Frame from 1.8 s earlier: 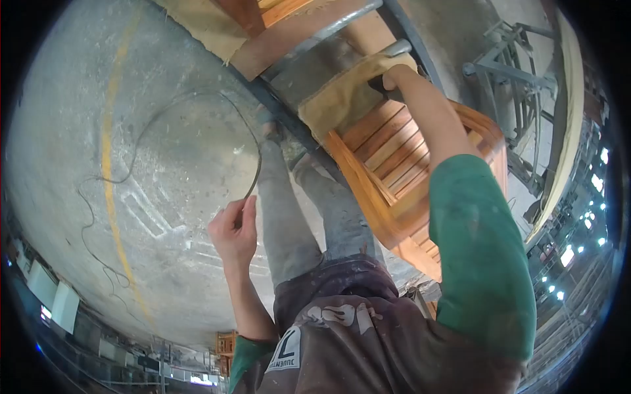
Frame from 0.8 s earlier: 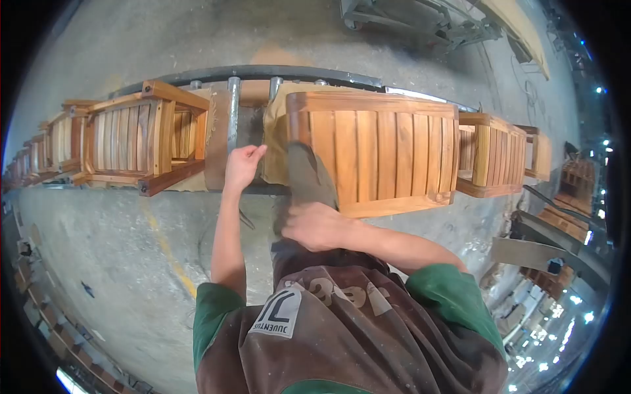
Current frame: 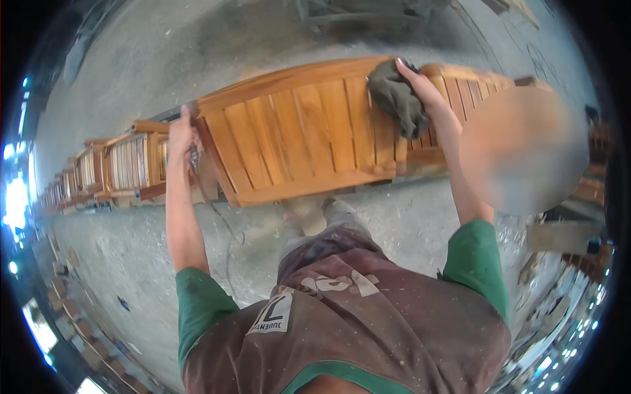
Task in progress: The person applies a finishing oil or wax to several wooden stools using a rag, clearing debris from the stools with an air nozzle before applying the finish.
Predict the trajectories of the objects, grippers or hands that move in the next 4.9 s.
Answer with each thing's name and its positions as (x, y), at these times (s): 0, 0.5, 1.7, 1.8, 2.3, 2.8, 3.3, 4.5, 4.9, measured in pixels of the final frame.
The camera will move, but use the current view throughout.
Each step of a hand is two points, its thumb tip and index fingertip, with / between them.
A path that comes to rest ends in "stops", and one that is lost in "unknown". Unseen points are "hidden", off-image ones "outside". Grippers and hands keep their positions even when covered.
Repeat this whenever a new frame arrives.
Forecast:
slatted wooden stool: (301, 133) (294, 131) (289, 144) (290, 142) (295, 144) (281, 146) (283, 140) (283, 105) (283, 124)
dark rag: (396, 97) (361, 198) (359, 162) (359, 144) (352, 107) (225, 181) (211, 94) (386, 132) (373, 186)
metal air nozzle with hose: (194, 156) (225, 200) hidden hidden hidden hidden (205, 151) (198, 157) (182, 182)
left hand: (186, 107)/(193, 129) (244, 160)/(251, 176) (215, 174)/(218, 186) (214, 175)/(218, 187) (217, 173)/(221, 186) (225, 180)/(226, 187) (217, 146)/(219, 158) (194, 125)/(202, 127) (212, 173)/(215, 179)
right hand: (400, 63)/(392, 80) (363, 164)/(370, 166) (355, 160)/(368, 143) (355, 132)/(366, 118) (353, 102)/(359, 94) (223, 183)/(220, 173) (215, 87)/(213, 80) (385, 116)/(382, 107) (388, 169)/(375, 160)

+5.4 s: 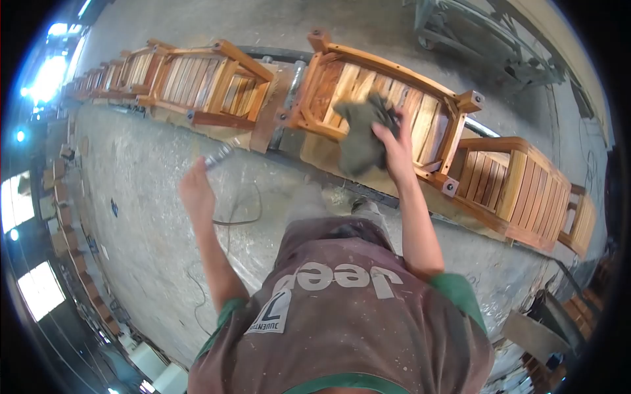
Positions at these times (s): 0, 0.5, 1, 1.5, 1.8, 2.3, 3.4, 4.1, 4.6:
dark rag: (365, 134) (302, 107) (319, 108) (332, 110) (338, 69) (317, 100) (339, 36) (469, 92) (442, 143)
metal air nozzle with hose: (216, 158) (232, 106) (288, 99) (301, 99) hidden hidden (308, 42) (381, 119) hidden
left hand: (202, 159)/(207, 174) (219, 105)/(211, 115) (284, 95)/(279, 94) (292, 89)/(291, 90) (314, 46)/(314, 48) (315, 48)/(315, 47) (302, 45)/(292, 48) (373, 118)/(358, 120) (462, 100)/(454, 93)
right hand: (370, 128)/(381, 110) (301, 101)/(314, 96) (315, 110)/(325, 90) (339, 114)/(342, 94) (331, 78)/(347, 62) (321, 100)/(330, 88) (340, 58)/(341, 38) (470, 89)/(482, 85) (454, 144)/(462, 139)

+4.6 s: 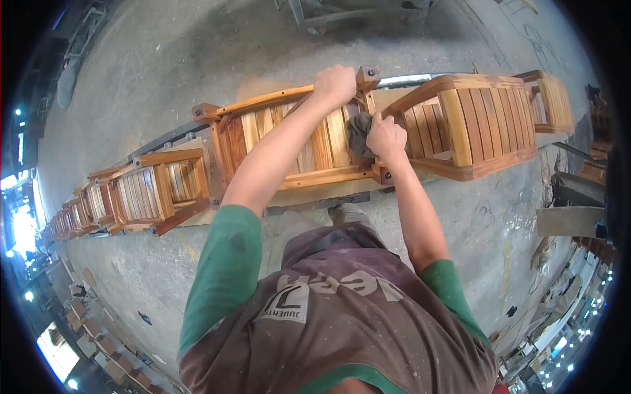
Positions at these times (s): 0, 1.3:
dark rag: (362, 135) (389, 112)
left hand: (353, 87)/(343, 85) (333, 140)/(321, 141)
right hand: (374, 128)/(379, 118) (392, 113)/(397, 98)

